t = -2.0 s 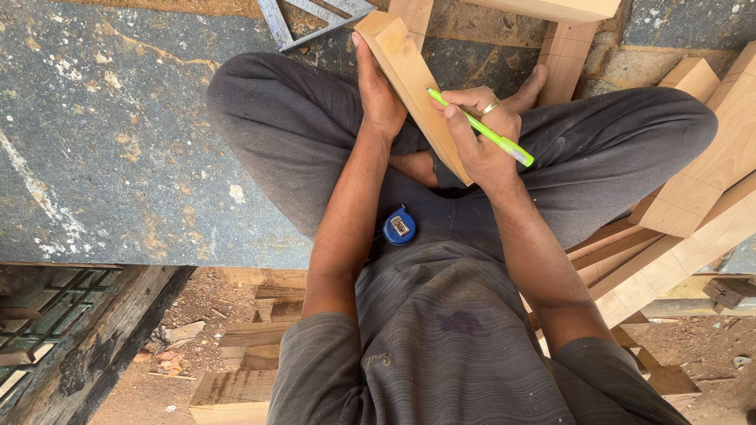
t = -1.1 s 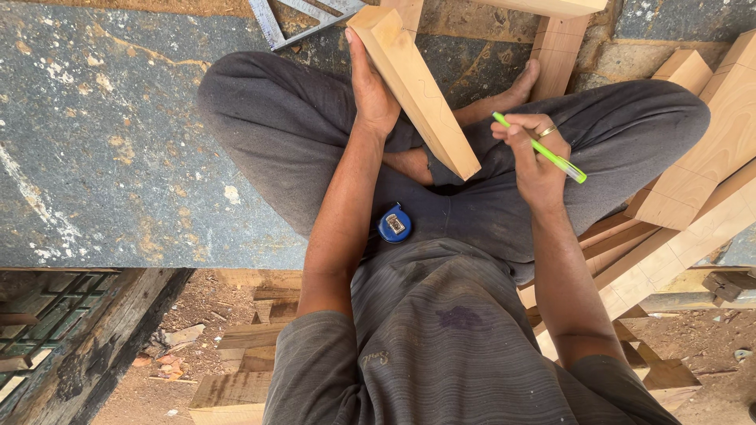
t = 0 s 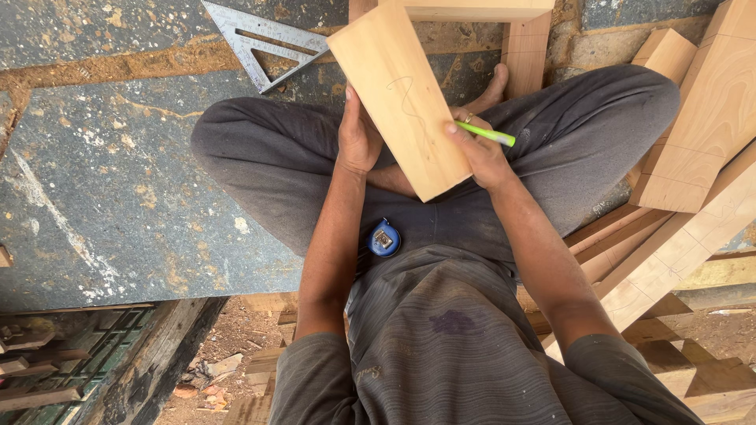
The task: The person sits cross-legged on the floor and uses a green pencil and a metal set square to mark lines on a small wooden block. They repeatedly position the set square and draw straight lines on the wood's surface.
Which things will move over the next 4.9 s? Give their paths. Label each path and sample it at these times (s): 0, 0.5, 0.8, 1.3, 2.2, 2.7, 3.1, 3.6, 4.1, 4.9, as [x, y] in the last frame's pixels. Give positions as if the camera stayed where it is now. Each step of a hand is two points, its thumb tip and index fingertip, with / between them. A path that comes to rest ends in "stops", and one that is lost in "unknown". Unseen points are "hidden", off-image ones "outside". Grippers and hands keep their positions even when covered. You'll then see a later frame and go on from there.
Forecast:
small pale wooden block: [402, 99] [403, 85] [374, 104] [380, 107] [377, 104] [384, 105] [382, 103] [388, 98] [420, 117] [411, 109]
green pencil: [482, 132] [466, 132] [467, 146] [459, 144] [482, 147] [456, 150] [463, 157] [493, 153] [530, 122] [520, 148]
left hand: [348, 88]/[372, 66] [358, 83]/[371, 57] [318, 91]/[344, 63] [329, 92]/[358, 68] [326, 91]/[352, 67] [337, 88]/[365, 69] [337, 89]/[362, 69] [342, 80]/[369, 60] [463, 132]/[442, 83] [345, 84]/[327, 58]
right hand: [446, 125]/[435, 118] [440, 128]/[446, 104] [451, 130]/[435, 109] [443, 132]/[432, 117] [469, 131]/[457, 124] [445, 140]/[438, 122] [452, 142]/[442, 128] [483, 135]/[472, 118] [481, 128]/[496, 95] [491, 142]/[492, 121]

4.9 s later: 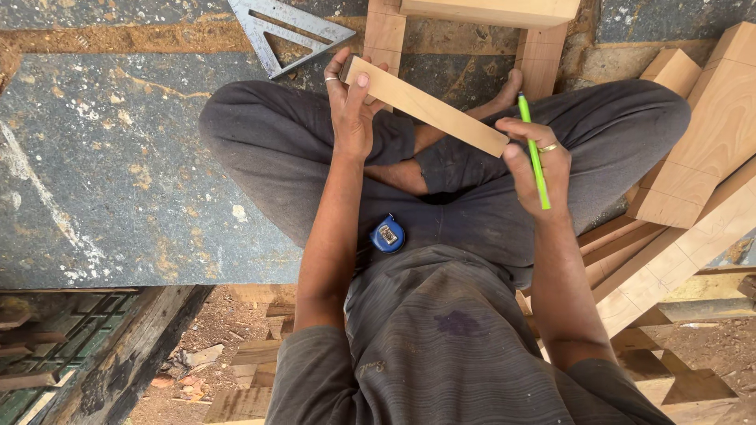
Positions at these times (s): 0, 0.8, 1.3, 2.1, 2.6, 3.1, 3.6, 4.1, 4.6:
small pale wooden block: [425, 106] [423, 114] [440, 77] [460, 49] [469, 46] [472, 47] stops
green pencil: [533, 150] [535, 165] [529, 92] [555, 70] [565, 69] [564, 70] [567, 70] stops
left hand: [361, 77]/[344, 51] [370, 91]/[347, 50] [360, 64]/[344, 49] [407, 49]/[383, 37] [411, 61]/[377, 30] [405, 56]/[380, 22] [406, 56]/[384, 23] stops
right hand: [504, 143]/[506, 122] [515, 146]/[510, 132] [497, 99]/[518, 65] [540, 68]/[563, 42] [548, 63]/[567, 43] [551, 63]/[561, 47] [550, 64]/[563, 52] stops

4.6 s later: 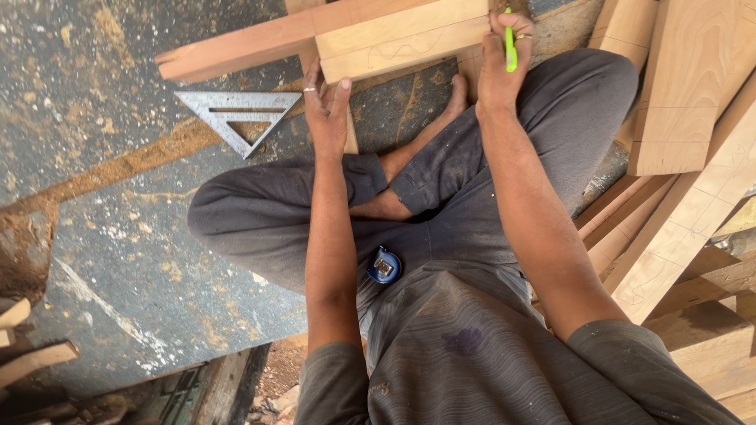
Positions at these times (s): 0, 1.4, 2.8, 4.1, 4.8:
small pale wooden block: [406, 50] [391, 58] stops
green pencil: [509, 40] [628, 29] [568, 11] [428, 90] [517, 2]
metal triangular set square: [241, 114] [241, 114] [224, 111] [381, 50] [373, 39]
left hand: [346, 82]/[317, 62] [317, 85]/[294, 74] [241, 127]/[235, 130] outside [333, 0]/outside
right hand: [490, 38]/[499, 21] outside outside [403, 84]/[399, 75] outside

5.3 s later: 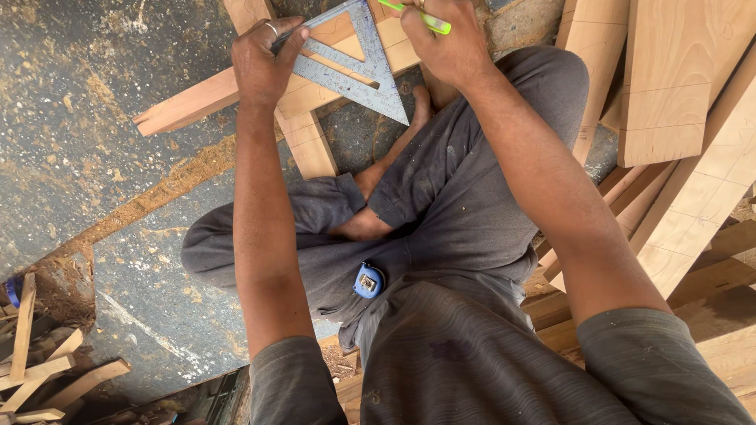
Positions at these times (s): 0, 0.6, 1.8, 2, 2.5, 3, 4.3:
green pencil: [416, 15] [421, 25] [419, 34] [414, 57] [406, 32] [438, 31] [425, 32]
right hand: [412, 12]/[408, 7] [407, 21]/[406, 24] [406, 32]/[403, 28] [406, 56]/[404, 42] [393, 29]/[394, 20] [429, 22]/[413, 23] [403, 30]/[407, 27]

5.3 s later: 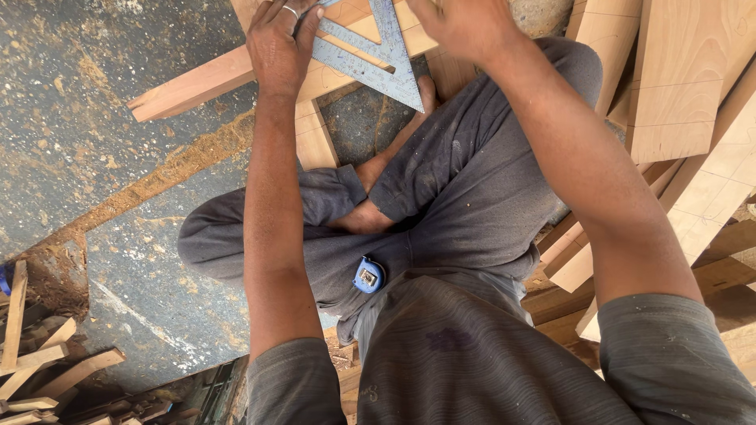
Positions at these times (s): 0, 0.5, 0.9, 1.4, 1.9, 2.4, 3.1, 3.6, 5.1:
green pencil: outside outside outside outside outside outside outside outside [331, 34]
metal triangular set square: [370, 48] [347, 14] [270, 37] [388, 19] [380, 12] [381, 9] [381, 9] [380, 11] [395, 15]
left hand: [321, 10]/[312, 0] outside/[265, 1] [303, 60]/[287, 53] [431, 45]/[415, 46] [395, 35]/[437, 47] [392, 42]/[421, 47] [390, 42]/[419, 41] [390, 42]/[418, 41] [396, 36]/[426, 48]

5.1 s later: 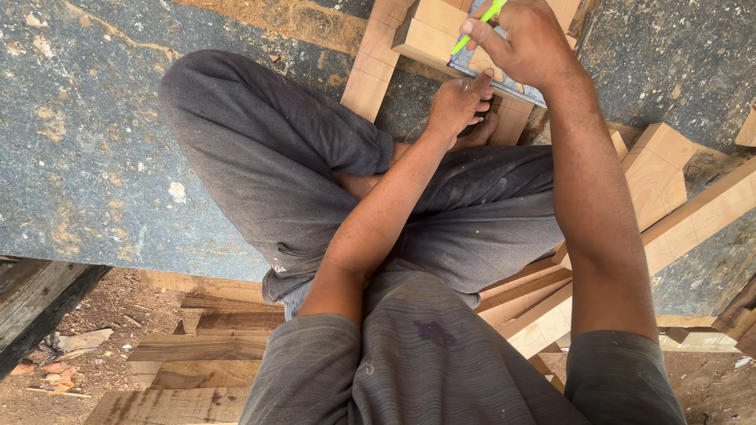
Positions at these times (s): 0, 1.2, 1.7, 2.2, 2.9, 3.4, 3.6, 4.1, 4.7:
green pencil: [477, 26] hidden [459, 33] [490, 36] [535, 39] stops
metal triangular set square: [496, 57] [501, 49] [495, 33] [487, 47] [488, 38] stops
left hand: [490, 71]/[488, 97] [489, 73]/[489, 94] [491, 75]/[488, 91] [487, 76]/[487, 94] [483, 67]/[483, 86] stops

